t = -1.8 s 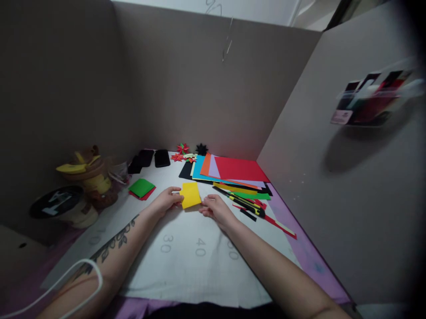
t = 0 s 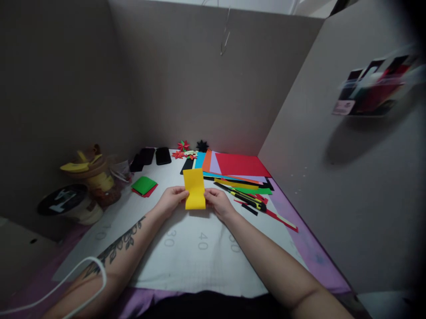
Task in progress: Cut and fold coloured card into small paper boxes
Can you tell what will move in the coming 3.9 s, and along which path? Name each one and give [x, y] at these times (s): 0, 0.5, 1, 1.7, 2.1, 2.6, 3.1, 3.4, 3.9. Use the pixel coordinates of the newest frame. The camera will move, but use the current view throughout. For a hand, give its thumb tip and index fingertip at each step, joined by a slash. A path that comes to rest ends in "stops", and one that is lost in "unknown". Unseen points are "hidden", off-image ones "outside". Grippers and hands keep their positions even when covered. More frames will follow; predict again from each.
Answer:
yellow card strip: [194, 190] [183, 184] [192, 182] [196, 185] [193, 190] [199, 196] [200, 194] [198, 196] [202, 205]
left hand: [192, 193]/[193, 193] [184, 187]/[183, 188] [193, 192]/[189, 187] [199, 199]/[197, 196] [193, 193]/[193, 190] [195, 198]/[199, 197] [194, 195]/[196, 193] [195, 196]/[194, 197] [193, 199]/[195, 196]
right hand: [204, 193]/[201, 194] [194, 197]/[192, 196] [198, 196]/[200, 201] [199, 198]/[201, 196] [199, 202]/[201, 200] [203, 194]/[206, 199] [204, 192]/[205, 198] [203, 195]/[204, 198] [209, 197]/[205, 195]

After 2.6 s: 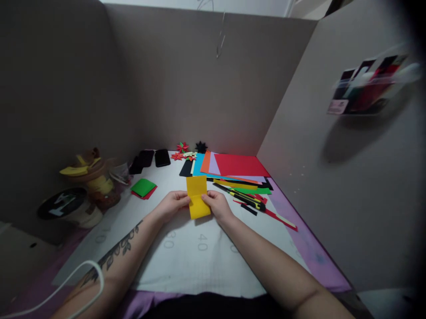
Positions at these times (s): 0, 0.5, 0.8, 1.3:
yellow card strip: [198, 197] [199, 195] [197, 197] [201, 206]

